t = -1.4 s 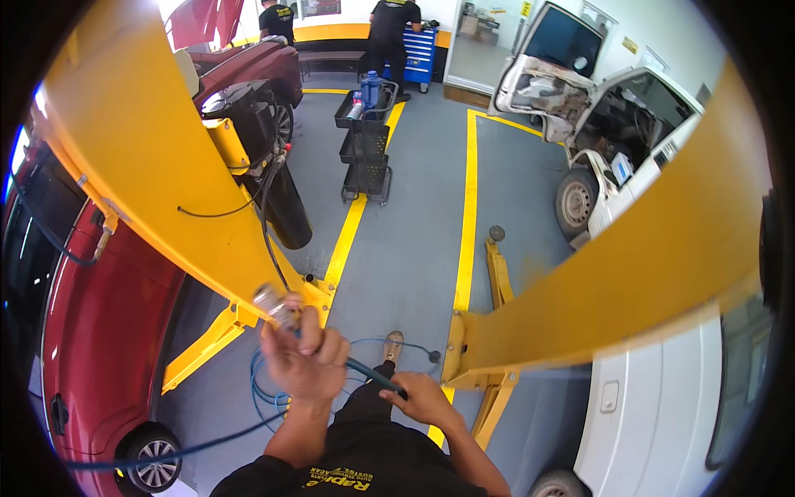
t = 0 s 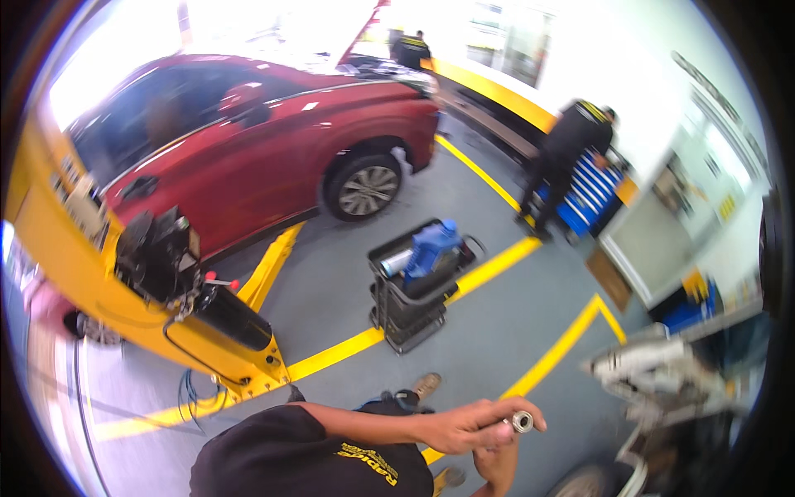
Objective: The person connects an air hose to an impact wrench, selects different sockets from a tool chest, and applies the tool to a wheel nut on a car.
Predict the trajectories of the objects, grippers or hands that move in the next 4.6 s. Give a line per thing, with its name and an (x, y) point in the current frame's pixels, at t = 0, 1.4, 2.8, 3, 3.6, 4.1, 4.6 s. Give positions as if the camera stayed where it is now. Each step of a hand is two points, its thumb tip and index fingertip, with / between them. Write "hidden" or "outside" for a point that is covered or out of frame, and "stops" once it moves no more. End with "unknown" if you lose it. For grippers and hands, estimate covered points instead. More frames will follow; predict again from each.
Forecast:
teal air hose with metal coupler: (519, 422) (656, 234) (723, 282) (730, 295) (742, 349) hidden hidden
left hand: (510, 428)/(537, 420) (656, 228)/(656, 244) (724, 266)/(725, 271) (731, 281)/(731, 286) (747, 336)/(746, 341) unknown
right hand: (468, 427)/(481, 412) (641, 277)/(639, 279) (717, 310)/(715, 312) (722, 324)/(721, 326) (729, 379)/(727, 381) unknown

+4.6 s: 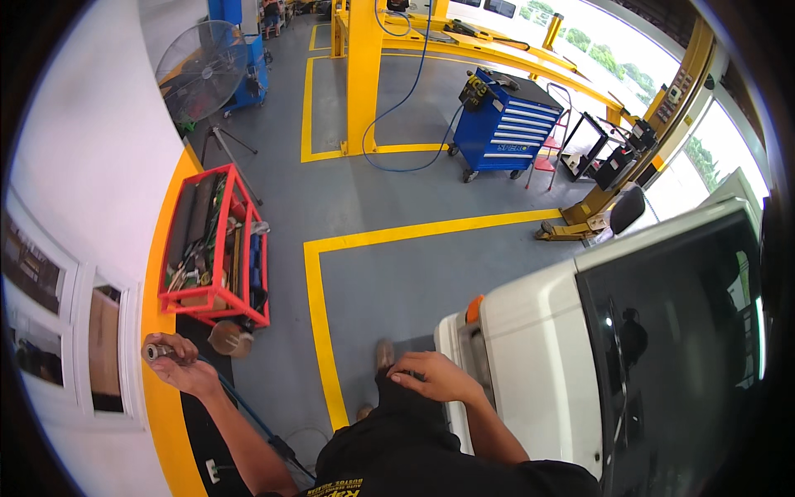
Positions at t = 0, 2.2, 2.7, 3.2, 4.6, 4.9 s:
teal air hose with metal coupler: (234, 393) (450, 101) (456, 94) (450, 94) (457, 96) (457, 93)
blue retractable air hose: (376, 121) (428, 94) (429, 64) (442, 53) (439, 43) (450, 42)
gray and red impact wrench: (503, 81) (508, 83) (452, 69) (451, 58) stops
left hand: (153, 364)/(158, 334) (455, 98)/(452, 100) (462, 92)/(453, 92) (454, 92)/(447, 92) (456, 91)/(451, 96) (454, 85)/(457, 94)
right hand: (398, 378)/(397, 375) (499, 80)/(500, 81) (448, 73)/(446, 73) (445, 62)/(445, 64) (446, 71)/(445, 70) (445, 64)/(446, 64)

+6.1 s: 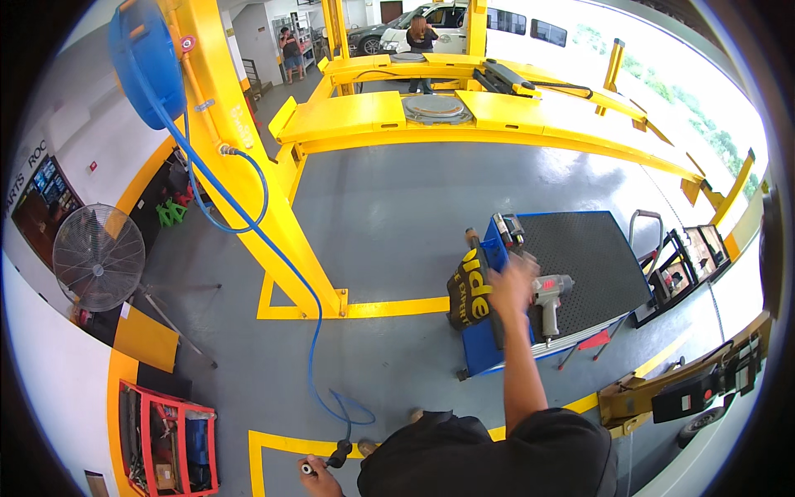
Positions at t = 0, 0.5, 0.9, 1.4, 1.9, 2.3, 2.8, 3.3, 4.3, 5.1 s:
teal air hose with metal coupler: (307, 468) outside outside outside outside outside outside outside (233, 480) outside
blue retractable air hose: (318, 317) (253, 272) (300, 314) (290, 315) (203, 238) (180, 220) (166, 211) (136, 137) hidden hidden
left hand: (311, 458)/(319, 464) (303, 494)/outside (291, 496)/outside (289, 490)/(305, 496) outside/(284, 496) (285, 491)/(297, 494) outside/(298, 491) (300, 495)/(293, 487) (232, 473)/(231, 471) outside
right hand: (492, 277)/(510, 261) (242, 266)/(254, 272) (327, 361)/(341, 372) (281, 315)/(296, 330) (202, 233)/(220, 256) (178, 212)/(199, 234) (169, 207)/(186, 188) (135, 146)/(151, 122) (479, 295)/(489, 287) outside

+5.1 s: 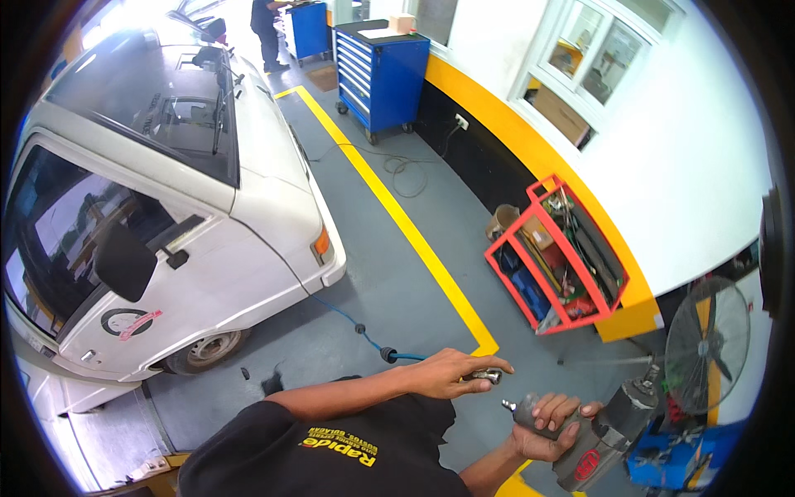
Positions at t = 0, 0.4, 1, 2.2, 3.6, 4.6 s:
teal air hose with metal coupler: (407, 357) (474, 186) (413, 70) (328, 13) (280, 11) (248, 6)
gray and red impact wrench: (596, 437) (567, 111) (448, 14) outside outside outside
left hand: (493, 386)/(503, 373) (489, 191)/(492, 178) (421, 68)/(419, 66) (337, 23)/(335, 26) (270, 50)/(272, 56) (235, 44)/(234, 47)
right hand: (580, 425)/(587, 411) (564, 139)/(562, 125) (444, 20)/(438, 16) outside outside outside

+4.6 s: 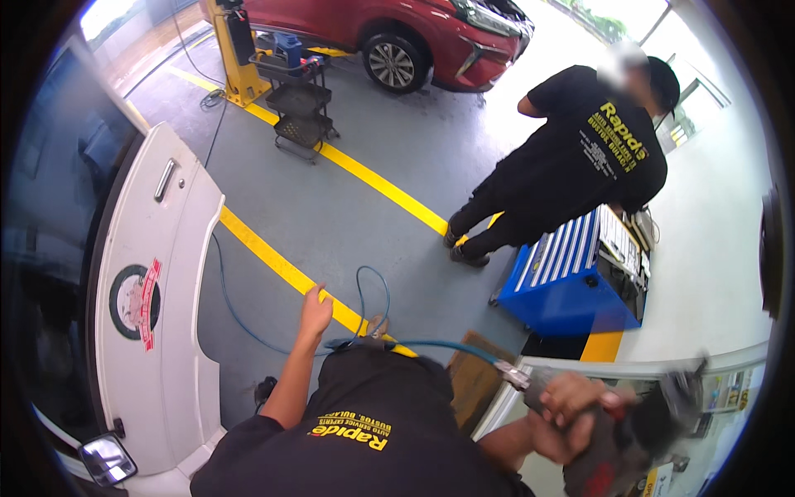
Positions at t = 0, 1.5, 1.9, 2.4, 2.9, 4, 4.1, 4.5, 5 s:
teal air hose with metal coupler: (429, 344) (531, 190) (521, 193) (513, 300) (498, 323) (480, 282) (479, 279) stops
gray and red impact wrench: (617, 435) (522, 205) (546, 253) (549, 330) (528, 340) (508, 297) stops
blue socket drawer: (537, 263) (537, 263) (537, 263) (537, 261) (538, 258) (549, 218) (547, 216) stops
left hand: (328, 290)/(328, 285) (526, 154)/(532, 168) (561, 216)/(555, 228) (550, 255)/(549, 260) (545, 263)/(538, 266) (534, 219)/(533, 211) (536, 218)/(536, 212) (538, 227)/(541, 226) (539, 254)/(540, 250)
right hand: (583, 422)/(602, 398) (503, 221)/(508, 206) (526, 244)/(531, 246) (544, 318)/(543, 320) (524, 331)/(521, 330) (502, 287)/(497, 288) stops

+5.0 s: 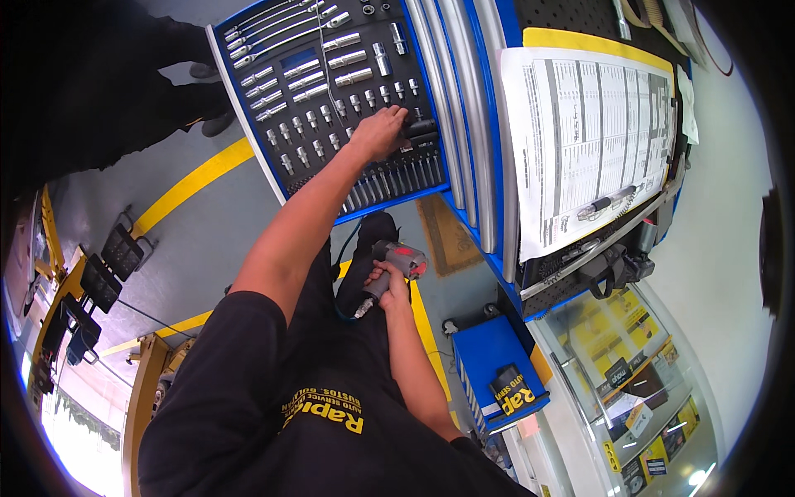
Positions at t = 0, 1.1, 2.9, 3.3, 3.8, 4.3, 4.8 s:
teal air hose with metal coupler: (345, 317) (350, 310) (354, 308) (259, 199) (264, 189) (274, 185) (319, 182)
gray and red impact wrench: (396, 265) (402, 260) (396, 260) (402, 264) (407, 269) (396, 267) (384, 248)
blue socket drawer: (329, 109) (329, 109) (328, 97) (347, 91) (394, 78) (407, 86) hidden
left hand: (405, 138)/(404, 118) (257, 161)/(246, 156) (269, 143)/(260, 145) (308, 122)/(293, 123) (373, 147)/(375, 128) (423, 59)/(446, 67) (429, 40)/(444, 52)
right hand: (378, 263)/(376, 262) (386, 259)/(383, 259) (383, 256)/(380, 255) (388, 262)/(385, 262) (390, 264)/(388, 264) (377, 261)/(376, 262) (368, 239)/(367, 242)

